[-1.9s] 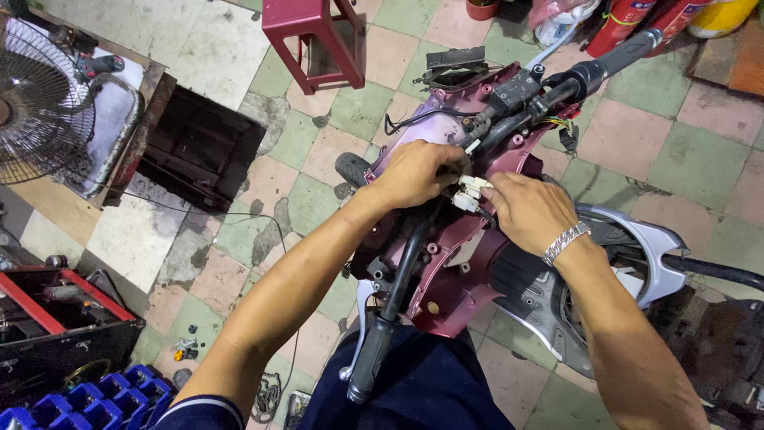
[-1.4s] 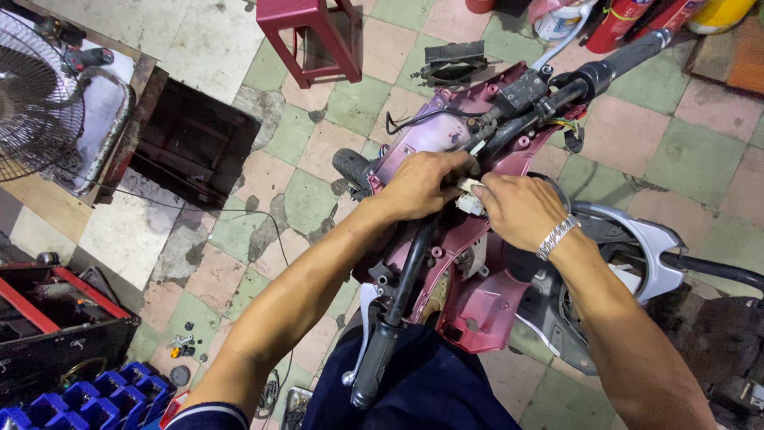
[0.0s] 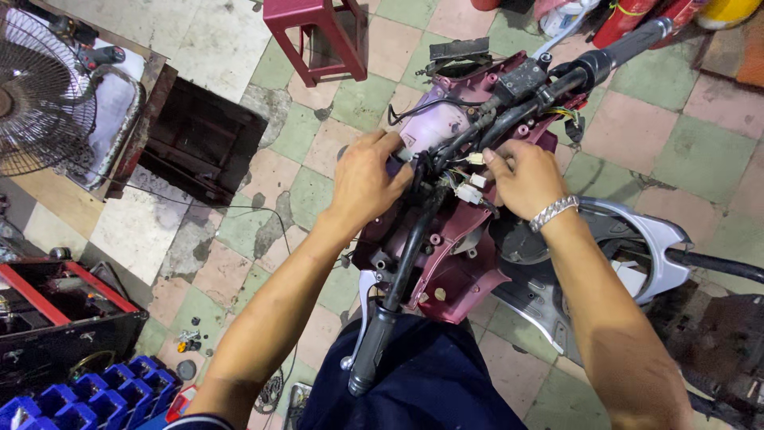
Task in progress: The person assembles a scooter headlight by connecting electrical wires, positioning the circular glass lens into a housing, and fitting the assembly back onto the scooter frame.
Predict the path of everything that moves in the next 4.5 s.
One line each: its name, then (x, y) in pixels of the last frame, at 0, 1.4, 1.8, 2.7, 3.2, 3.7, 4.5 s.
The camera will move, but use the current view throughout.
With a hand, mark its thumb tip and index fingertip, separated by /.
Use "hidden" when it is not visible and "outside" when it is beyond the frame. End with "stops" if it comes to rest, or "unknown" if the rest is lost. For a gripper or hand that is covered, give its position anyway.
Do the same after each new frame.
round headlight with dark housing: (523, 238) (523, 238) (523, 238) (523, 238) (546, 222) (607, 228) (656, 268)
scooter handlebar with pink cowl: (437, 189) (437, 189) (437, 189) (437, 189) (457, 177) (470, 184) (448, 181)
left hand: (407, 168)/(399, 147) (396, 173)/(391, 161) (417, 156)/(399, 152) (454, 206)/(451, 194) (550, 276)/(528, 214) (540, 217)/(538, 209) (494, 270)/(499, 249)
right hand: (487, 155)/(495, 164) (490, 172)/(485, 158) (492, 168)/(480, 161) (485, 178)/(489, 157) (425, 194)/(453, 149) (404, 202)/(446, 148) (684, 324)/(640, 240)

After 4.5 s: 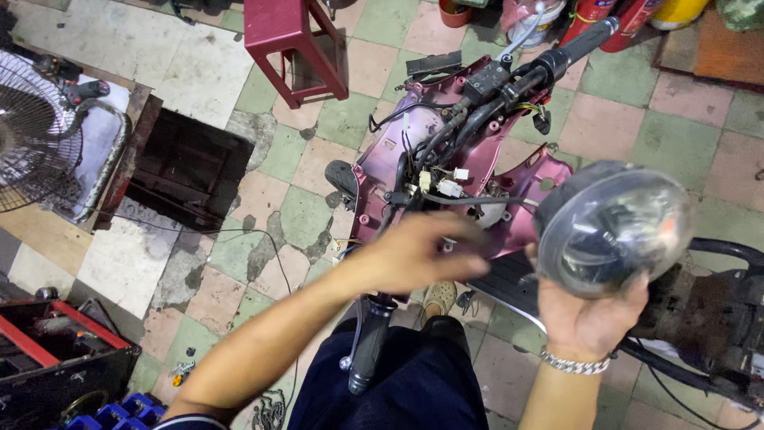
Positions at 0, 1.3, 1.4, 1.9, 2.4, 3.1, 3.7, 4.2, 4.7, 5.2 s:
round headlight with dark housing: (612, 229) (417, 292) (413, 296) (417, 270) stops
white wire connectors: (454, 183) (454, 183) (454, 183) (454, 183) (453, 186) (426, 169) (421, 170) (430, 157) (437, 150) (442, 145)
black cable with white plugs: (394, 115) hidden hidden (392, 116) (383, 124) (394, 120) (437, 126) (490, 110) (481, 130) (465, 141)
left hand: (472, 251)/(477, 233) (428, 160)/(442, 163) (420, 161)/(431, 163) (362, 108)/(376, 90) (356, 102)/(360, 94) (366, 97)/(366, 114) (406, 104)/(404, 111) (454, 79)/(449, 79) (410, 132)/(423, 117) (421, 144)/(435, 129)
right hand: (646, 281)/(605, 214) (454, 326)/(466, 286) (465, 315)/(469, 288) (418, 225)/(404, 206) (449, 183)/(465, 177) (425, 172)/(427, 161) (418, 172)/(420, 164) (424, 170)/(433, 155) (437, 156)/(435, 154) (443, 153)/(445, 148)

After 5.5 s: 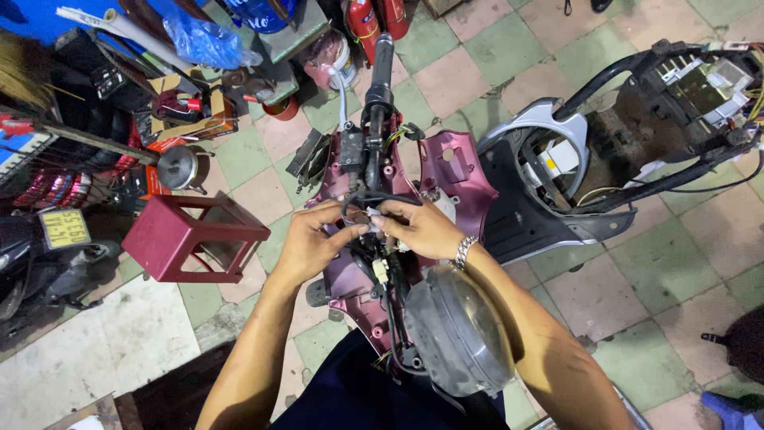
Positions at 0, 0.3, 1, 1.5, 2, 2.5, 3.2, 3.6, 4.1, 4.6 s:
round headlight with dark housing: (458, 331) (458, 331) (458, 331) (458, 331) (458, 331) (458, 331) (458, 331) (458, 331) (458, 331) (483, 326)
white wire connectors: (376, 219) (376, 214) (374, 234) (372, 233) (372, 232) (373, 231) (389, 235) stops
black cable with white plugs: (376, 195) (375, 183) (375, 156) (364, 154) (363, 155) (348, 151) (450, 182) (433, 158) (398, 213) (398, 213)
left hand: (364, 232)/(362, 216) (365, 229)/(361, 212) (366, 220)/(357, 227) (359, 211)/(354, 223) (356, 210)/(352, 218) (333, 192)/(333, 192) (429, 115)/(430, 101) (370, 189)/(364, 176) (343, 233)/(332, 238) (329, 233)/(326, 225)
right hand: (374, 223)/(372, 212) (377, 220)/(376, 216) (383, 242)/(375, 221) (383, 238)/(377, 227) (382, 238)/(377, 224) (384, 236)/(377, 226) (396, 202)/(401, 215) (429, 175)/(425, 190) (424, 231)/(413, 254) (467, 254)/(430, 289)

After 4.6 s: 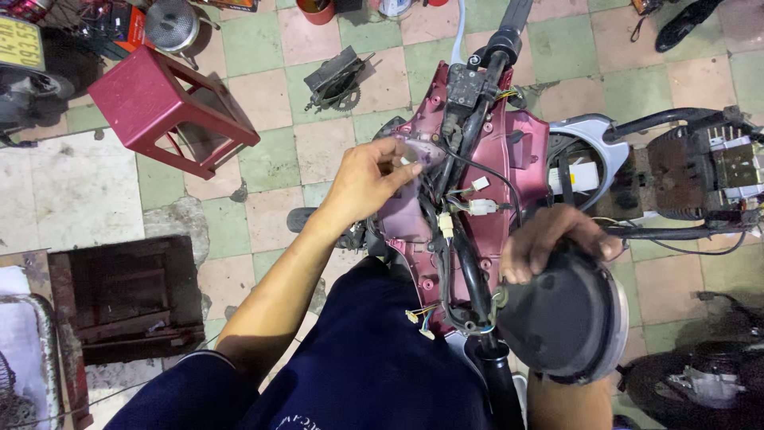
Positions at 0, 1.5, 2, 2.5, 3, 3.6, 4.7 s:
round headlight with dark housing: (563, 313) (451, 160) (441, 163) (394, 168) (371, 191) (375, 199) (387, 193)
left hand: (419, 169)/(413, 159) (366, 205)/(376, 148) (352, 182)/(355, 128) (371, 202)/(355, 108) (353, 243)/(343, 129) (365, 256)/(367, 132) (383, 244)/(379, 125)
right hand: (609, 244)/(544, 264) (524, 180)/(485, 123) (481, 232)/(470, 143) (406, 209)/(429, 151) (420, 216)/(421, 168) (436, 184)/(439, 159) (416, 233)/(441, 179)

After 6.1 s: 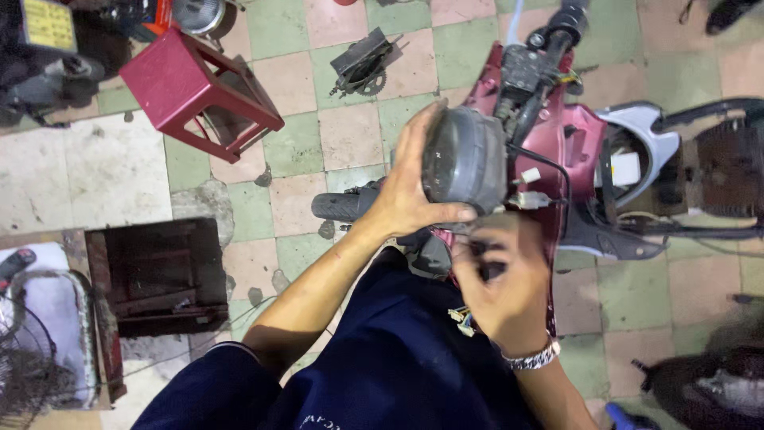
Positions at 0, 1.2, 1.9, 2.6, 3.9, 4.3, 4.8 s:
round headlight with dark housing: (463, 161) (479, 164) (474, 170) (465, 164) (472, 162) (472, 170) (472, 170)
small black fitting: hidden (410, 182) (407, 167) hidden (318, 217) (323, 267) (328, 326)
left hand: (473, 214)/(438, 104) (407, 198)/(403, 173) (410, 185)/(404, 166) (398, 153)/(400, 181) (318, 202)/(323, 208) (318, 256)/(323, 259) (327, 320)/(330, 318)
right hand: (449, 247)/(478, 208) (525, 167)/(504, 149) (533, 156)/(496, 149) (507, 167)/(485, 152) (514, 180)/(481, 152) (534, 232)/(518, 221) (347, 349)/(352, 338)

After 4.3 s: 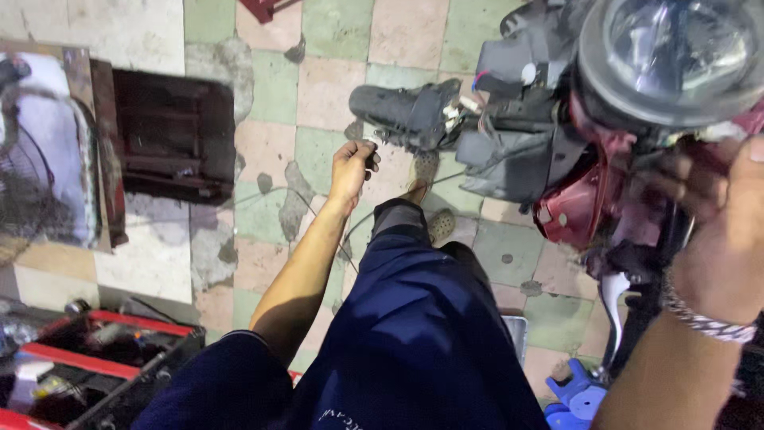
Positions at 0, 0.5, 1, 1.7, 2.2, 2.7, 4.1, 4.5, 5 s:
small black fitting: (371, 161) (349, 228) (352, 168) (347, 154) (340, 173) (485, 209) (453, 116) (458, 133) (477, 148)
left hand: (369, 147)/(373, 152) (349, 221)/(353, 221) (353, 174)/(348, 169) (347, 159)/(350, 155) (337, 174)/(341, 159) (491, 221)/(492, 201) (449, 119)/(447, 93) (455, 141)/(461, 112) (481, 144)/(474, 127)
right hand: (749, 165)/(694, 152) (428, 252)/(433, 241) (375, 187)/(379, 183) (362, 162)/(363, 157) (352, 177)/(355, 159) (491, 217)/(483, 212) (459, 129)/(459, 119) (466, 150)/(467, 140) (480, 155)/(481, 142)

